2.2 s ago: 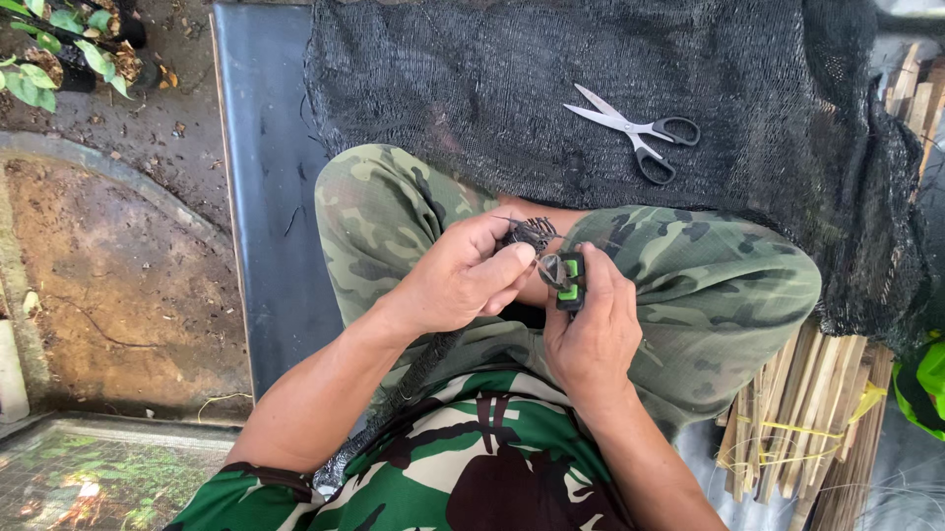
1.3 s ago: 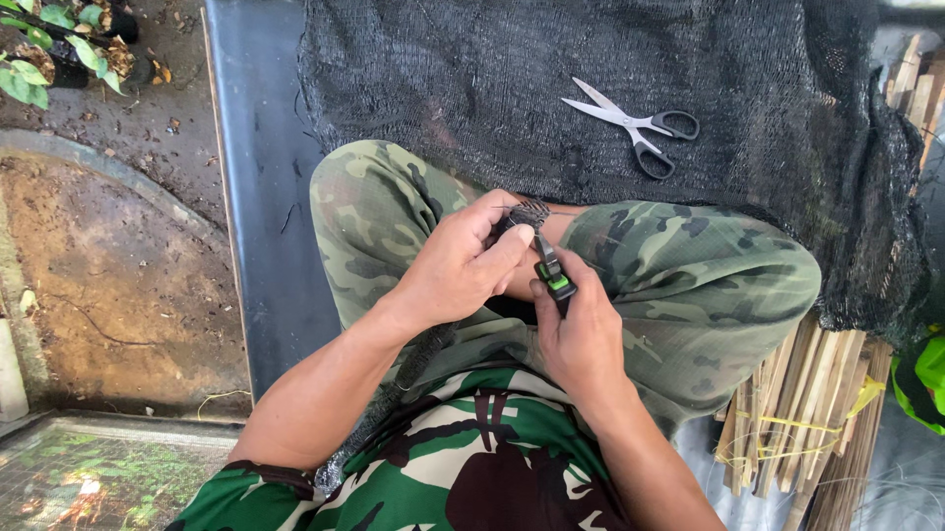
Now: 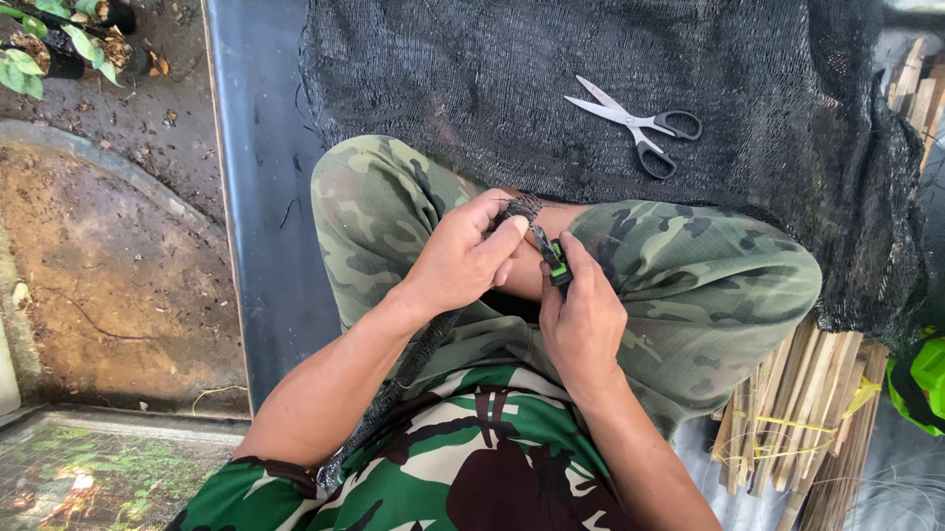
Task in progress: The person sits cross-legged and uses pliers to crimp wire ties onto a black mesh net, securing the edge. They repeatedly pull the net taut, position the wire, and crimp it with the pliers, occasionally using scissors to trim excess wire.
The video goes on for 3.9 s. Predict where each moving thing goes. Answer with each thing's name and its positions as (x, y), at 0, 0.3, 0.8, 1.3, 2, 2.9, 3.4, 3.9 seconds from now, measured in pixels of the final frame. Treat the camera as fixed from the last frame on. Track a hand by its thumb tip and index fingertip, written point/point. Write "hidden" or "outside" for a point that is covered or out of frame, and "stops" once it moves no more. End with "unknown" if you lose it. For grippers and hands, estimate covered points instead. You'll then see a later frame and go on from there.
green and black pliers: (555, 265) (553, 263) (552, 277) (558, 283) (574, 293) (569, 302) (579, 308) (588, 301)
stick wrapped in black mesh: (421, 350) (421, 350) (418, 350) (419, 349) (416, 338) (416, 340) (524, 249) (531, 244)
left hand: (522, 219)/(530, 228) (524, 218)/(528, 230) (526, 218)/(523, 227) (525, 226)/(520, 234) (522, 249)/(519, 258) (530, 250)/(525, 259) (537, 258)/(533, 263) (539, 255)/(533, 263)
right hand: (547, 267)/(569, 234) (541, 271)/(564, 239) (523, 296)/(561, 253) (550, 302)/(574, 260) (584, 308)/(570, 280) (585, 326)/(568, 290) (569, 355)/(583, 294) (583, 329)/(606, 273)

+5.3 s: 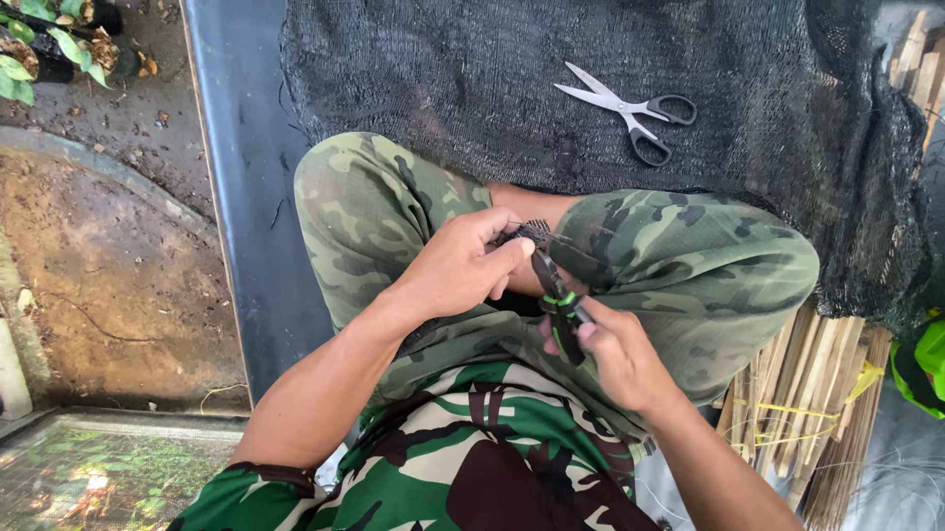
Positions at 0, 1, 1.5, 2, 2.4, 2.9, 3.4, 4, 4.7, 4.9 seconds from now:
green and black pliers: (560, 304) (572, 297) (570, 294) (578, 294) (580, 301) (579, 303) (569, 295) (574, 296) (590, 291) (592, 292)
stick wrapped in black mesh: (523, 235) (524, 235) (525, 235) (521, 261) (514, 268) (521, 268) (433, 330) (440, 337) (430, 349) (432, 343)
left hand: (526, 245)/(526, 253) (529, 246)/(524, 254) (530, 247)/(523, 254) (532, 245)/(534, 258) (531, 242)/(532, 259) (539, 240)/(541, 257) (537, 235)/(537, 254) (535, 238)/(540, 229) (538, 264)/(554, 242) (533, 257)/(547, 244)
right hand: (586, 329)/(553, 315) (561, 335)/(584, 271) (581, 324)/(578, 284) (571, 317)/(575, 297) (570, 344)/(588, 306) (566, 344)/(578, 304) (576, 323)/(562, 282) (562, 312)/(557, 278) (573, 311)/(562, 286) (576, 313)/(564, 284)

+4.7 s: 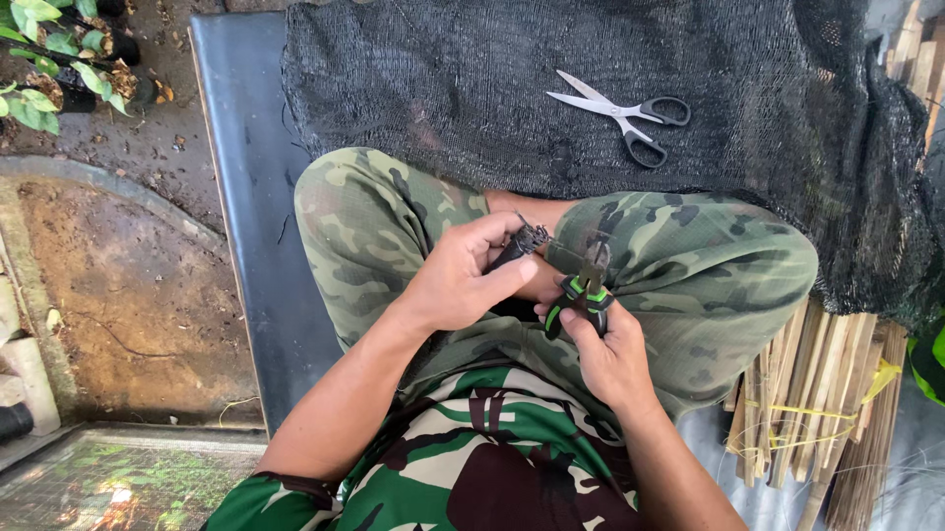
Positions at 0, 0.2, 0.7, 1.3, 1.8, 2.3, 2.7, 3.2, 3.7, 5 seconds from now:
green and black pliers: (585, 291) (587, 291) (589, 295) (567, 277) (586, 292) (563, 248) (520, 255) hidden hidden hidden
stick wrapped in black mesh: (425, 354) (427, 348) (429, 346) (429, 341) (421, 337) (482, 263) (283, 187) (415, 112) (438, 141) (387, 130)
left hand: (528, 266)/(543, 243) (524, 259)/(537, 246) (516, 240)/(512, 259) (519, 258)/(542, 225) (523, 252)/(527, 256) (506, 194)/(543, 144) outside outside (383, 87)/(444, 76) (360, 98)/(405, 105)
right hand: (568, 311)/(556, 287) (571, 313)/(558, 285) (570, 313)/(564, 282) (558, 310)/(584, 266) (561, 291)/(610, 251) (545, 273)/(578, 223) (527, 279)/(542, 238) (508, 254)/(497, 263) (521, 269)/(506, 277) (530, 260)/(548, 257)

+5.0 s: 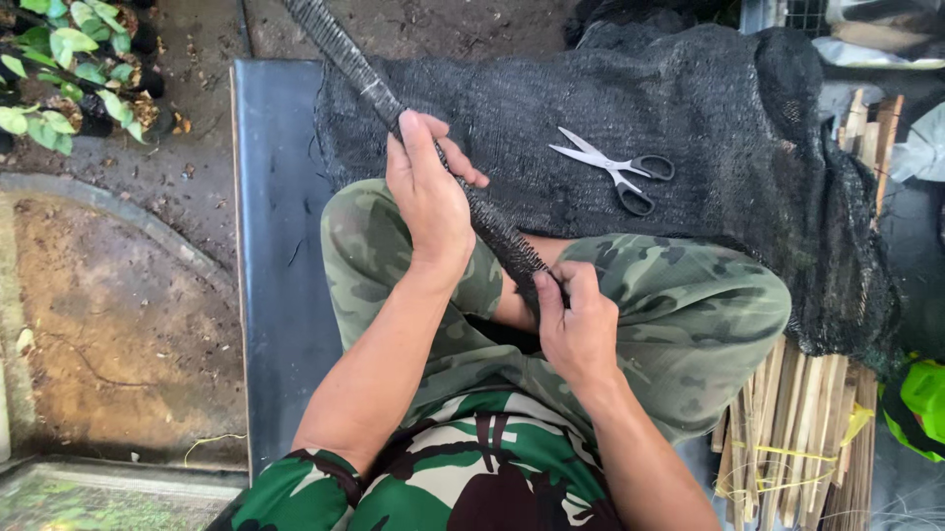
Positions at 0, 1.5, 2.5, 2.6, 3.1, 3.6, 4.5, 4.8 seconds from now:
stick wrapped in black mesh: (421, 148) (492, 135) (476, 147) (473, 145) (350, 211) (404, 267) (397, 289) (392, 285)
left hand: (403, 117)/(439, 126) (503, 150)/(520, 188) (518, 156)/(523, 182) (531, 197)/(523, 213) (525, 290)/(494, 273) (526, 311)/(517, 268) (519, 323)/(502, 301) (520, 341)/(517, 300)
right hand: (541, 273)/(557, 272) (528, 255)/(516, 246) (552, 242)/(555, 252) (561, 242)/(567, 245) (557, 273)/(562, 266) (555, 289)/(558, 275) (545, 325)/(561, 311) (525, 342)/(525, 324)

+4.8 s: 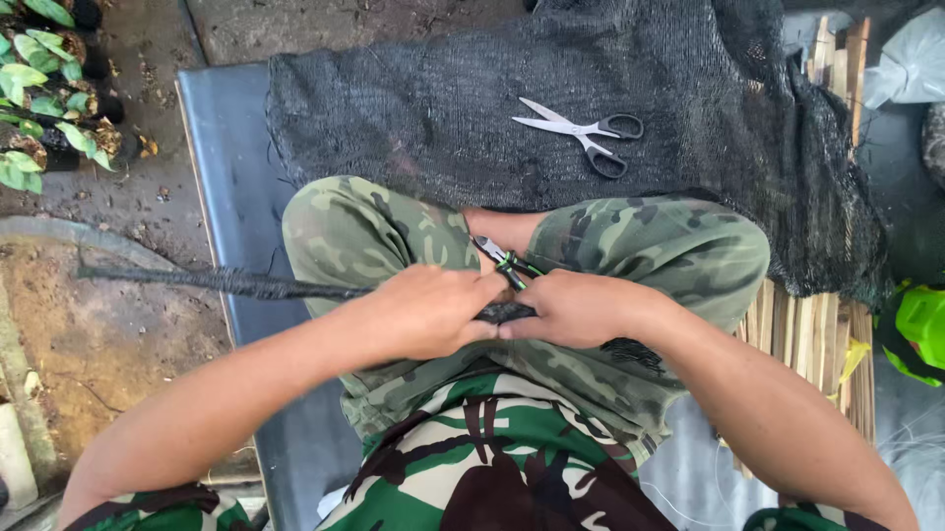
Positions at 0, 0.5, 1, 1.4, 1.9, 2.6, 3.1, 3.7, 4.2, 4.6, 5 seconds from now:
stick wrapped in black mesh: (362, 294) (366, 290) (347, 278) (381, 295) (477, 281) (476, 313) (541, 351) (571, 373) (532, 359) (528, 353) (533, 315)
left hand: (497, 334)/(490, 293) (494, 300)/(501, 285) (509, 317)/(499, 281) (489, 313)/(515, 274) (475, 278)/(496, 265) (487, 307)/(504, 324) (533, 366)/(539, 359) (540, 378)/(538, 399) (535, 383)/(543, 329) (541, 378)/(551, 320) (553, 312)/(549, 288)
right hand: (504, 334)/(505, 315) (561, 282)/(561, 299) (575, 251)/(588, 242) (556, 269)/(561, 274) (557, 272)/(540, 223) (584, 208)/(576, 205) (605, 213)/(584, 213) (642, 238)/(614, 251) (658, 268)/(628, 259) (631, 294)/(624, 264) (597, 302)/(719, 228)

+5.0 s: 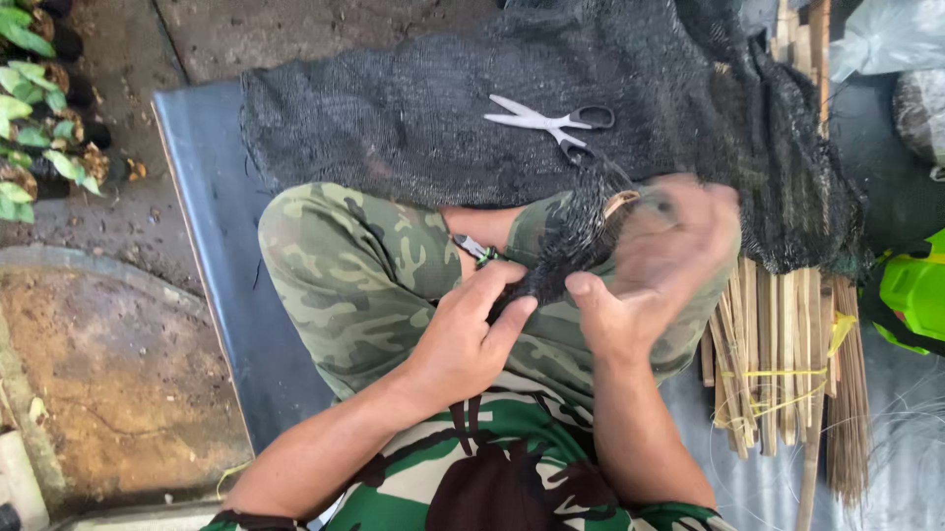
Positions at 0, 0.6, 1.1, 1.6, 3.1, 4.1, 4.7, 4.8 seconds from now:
stick wrapped in black mesh: (509, 307) (519, 313) (529, 305) (529, 293) (523, 315) (381, 152) (397, 141) (399, 142)
left hand: (531, 303)/(526, 280) (538, 316)/(540, 295) (537, 315)/(557, 308) (543, 295)/(548, 294) (525, 330)/(513, 325) (408, 191)/(435, 182) (408, 141)/(442, 198) (406, 130)/(442, 194)
right hand: (567, 289)/(684, 208) (640, 205)/(636, 198) (611, 223)/(633, 190) (595, 236)/(587, 232) (545, 326)/(581, 308) (510, 272)/(544, 276) (512, 262)/(510, 312) (507, 262)/(509, 316)

